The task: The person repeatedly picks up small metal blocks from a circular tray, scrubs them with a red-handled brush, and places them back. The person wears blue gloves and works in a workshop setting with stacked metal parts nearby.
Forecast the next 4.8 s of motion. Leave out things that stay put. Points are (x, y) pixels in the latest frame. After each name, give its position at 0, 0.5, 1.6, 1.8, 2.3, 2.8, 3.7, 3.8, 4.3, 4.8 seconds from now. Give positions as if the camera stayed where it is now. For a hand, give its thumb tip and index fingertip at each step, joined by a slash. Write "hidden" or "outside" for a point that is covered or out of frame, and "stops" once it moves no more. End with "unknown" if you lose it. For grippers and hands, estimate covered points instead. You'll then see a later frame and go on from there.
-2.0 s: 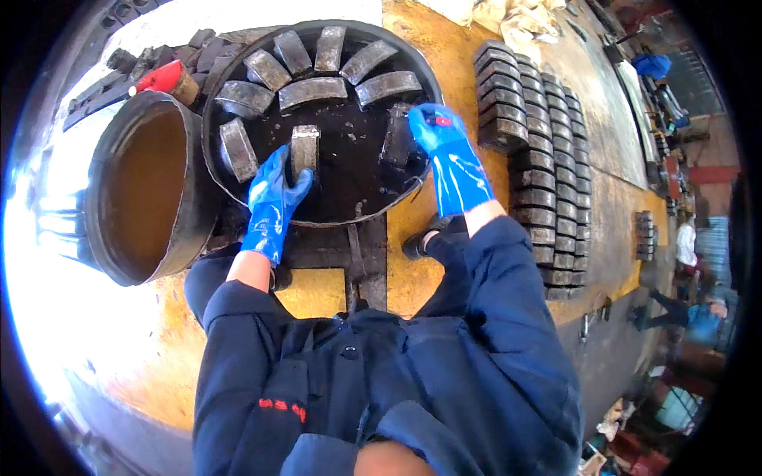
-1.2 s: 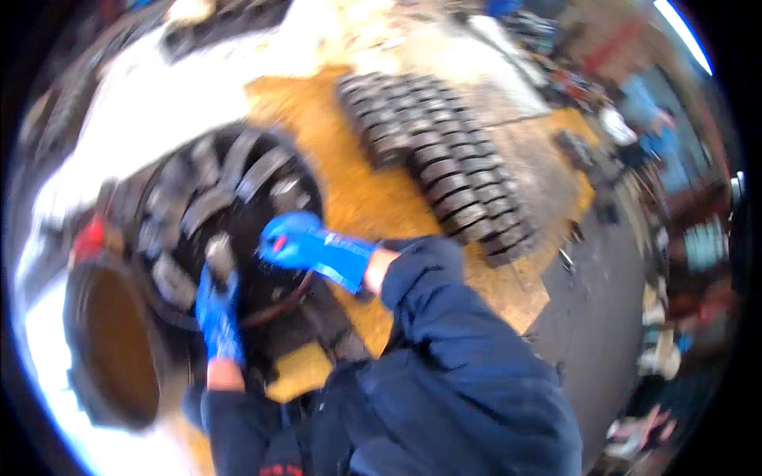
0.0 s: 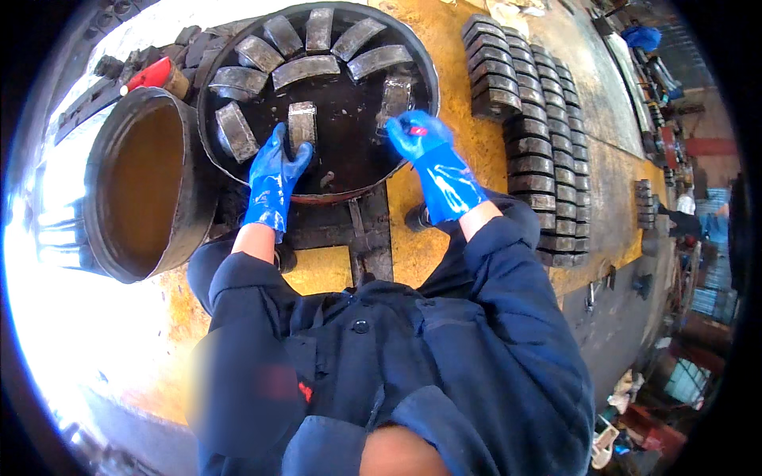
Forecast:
red-handled brush: (413, 129) (348, 131) (348, 97) (426, 53) (355, 113) (346, 106) (343, 91) (336, 106) (346, 104) (419, 52)
right hand: (387, 122)/(401, 127) (342, 136)/(353, 135) (338, 79)/(340, 85) (405, 41)/(405, 43) (345, 102)/(347, 98) (339, 94)/(345, 91) (341, 85)/(351, 86) (336, 102)/(344, 101) (355, 96)/(348, 81) (408, 45)/(412, 48)

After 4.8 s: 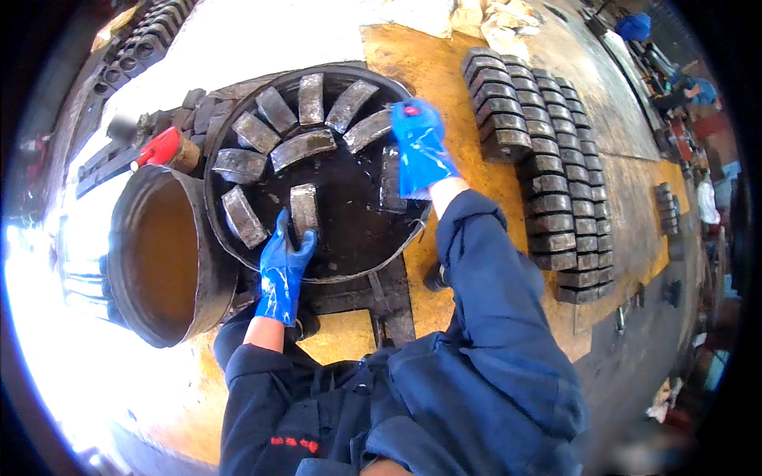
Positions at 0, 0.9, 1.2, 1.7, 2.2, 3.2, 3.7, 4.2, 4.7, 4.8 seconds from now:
red-handled brush: (408, 111) (357, 149) (328, 143) (373, 117) (302, 172) (314, 166) (337, 144) (364, 165) (376, 115) (389, 79)
left hand: (312, 234)/(284, 212) (316, 234)/(291, 209) (316, 234)/(291, 209) (323, 231)/(298, 202) (317, 233)/(294, 207) (315, 234)/(289, 207) (313, 234)/(290, 208) (321, 229)/(295, 201) (314, 237)/(289, 212) (313, 240)/(287, 214)
right hand: (396, 106)/(401, 107) (336, 158)/(344, 161) (301, 145)/(306, 140) (351, 117)/(354, 120) (279, 169)/(280, 160) (287, 165)/(287, 159) (314, 155)/(311, 148) (350, 180)/(360, 178) (349, 116)/(350, 109) (363, 83)/(364, 83)

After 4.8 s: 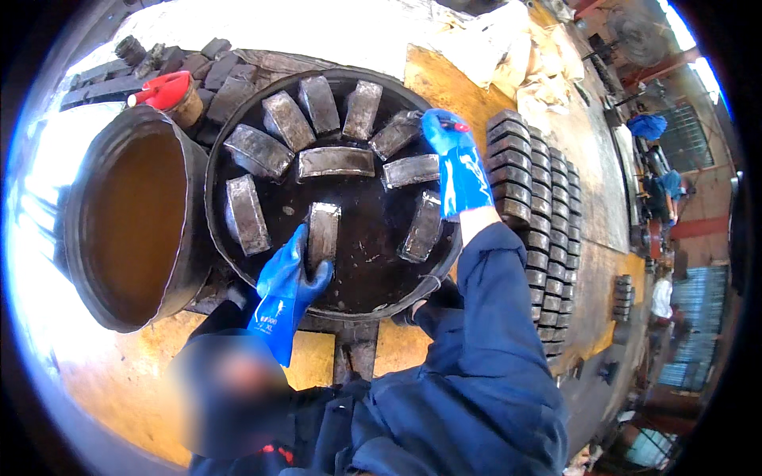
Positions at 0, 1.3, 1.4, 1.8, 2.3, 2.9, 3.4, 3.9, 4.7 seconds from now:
red-handled brush: (448, 124) (413, 141) (397, 162) (419, 118) (364, 217) (401, 173) (444, 118) (384, 217) (393, 128)
right hand: (421, 117)/(420, 116) (399, 128)/(404, 123) (382, 148)/(385, 142) (397, 113)/(400, 113) (355, 219)/(359, 213) (382, 168)/(382, 157) (426, 110)/(428, 113) (373, 214)/(373, 213) (366, 125)/(364, 117)

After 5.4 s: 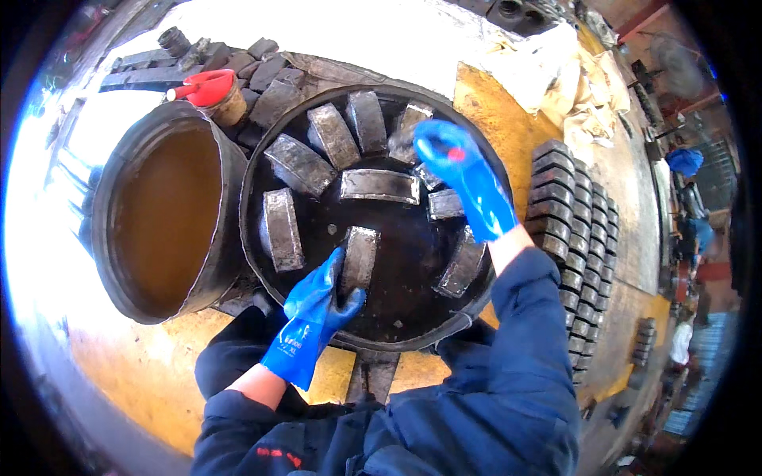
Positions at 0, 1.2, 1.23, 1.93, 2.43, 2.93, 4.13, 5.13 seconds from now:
red-handled brush: (450, 152) (400, 244) (400, 241) (451, 114) (428, 153) (424, 216) (396, 80) (404, 150)
left hand: (357, 295)/(337, 250) (362, 292)/(341, 246) (361, 292)/(341, 246) (360, 295)/(338, 251) (361, 290)/(338, 247) (370, 283)/(348, 238) (364, 308)/(338, 254) (360, 301)/(338, 254)
right hand: (419, 144)/(418, 136) (397, 252)/(404, 244) (398, 248)/(404, 241) (426, 112)/(426, 106) (402, 141)/(405, 137) (414, 216)/(418, 218) (369, 86)/(374, 86) (375, 141)/(376, 137)

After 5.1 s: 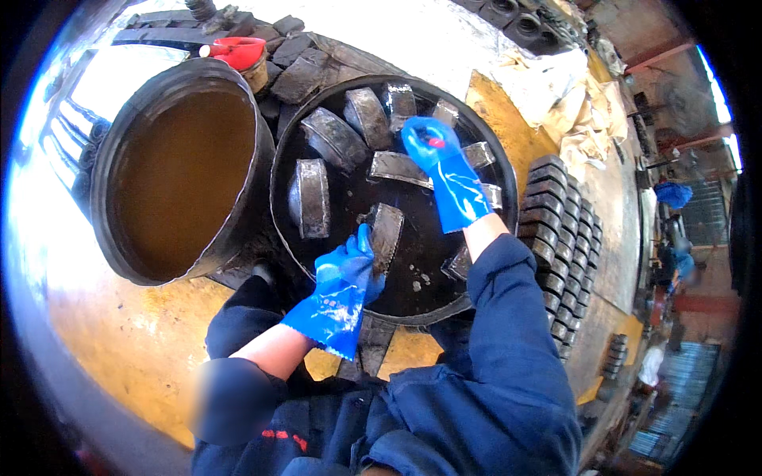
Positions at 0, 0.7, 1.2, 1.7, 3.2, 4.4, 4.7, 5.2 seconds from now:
red-handled brush: (431, 140) (419, 220) (445, 135) (434, 71) (421, 137) (420, 121) (395, 173) (375, 167)
right hand: (405, 128)/(406, 124) (417, 225)/(423, 224) (424, 131)/(424, 122) (409, 73)/(414, 78) (399, 134)/(399, 127) (389, 117)/(390, 115) (372, 178)/(372, 172) (360, 183)/(356, 177)

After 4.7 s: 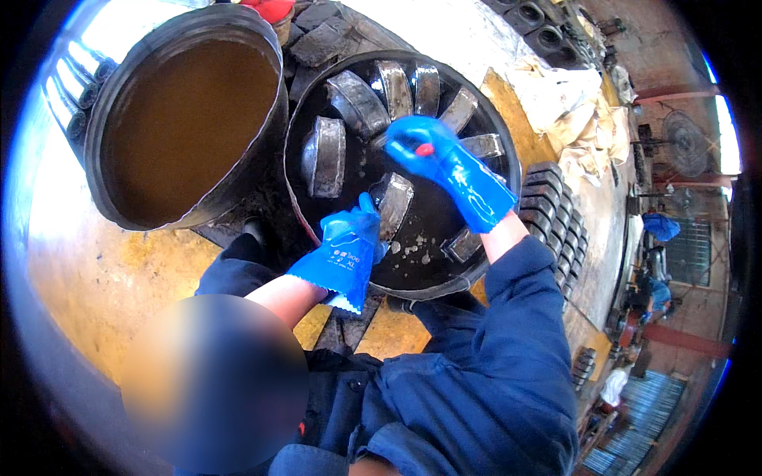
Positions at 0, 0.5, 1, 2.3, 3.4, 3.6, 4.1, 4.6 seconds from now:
red-handled brush: (412, 146) (393, 137) (431, 72) (420, 125) (399, 164) (376, 182) (405, 119) (374, 86)
right hand: (388, 147)/(389, 142) (376, 150)/(372, 143) (401, 69)/(401, 64) (392, 122)/(390, 115) (377, 158)/(374, 154) (360, 179)/(364, 173) (384, 109)/(385, 100) (352, 89)/(351, 80)

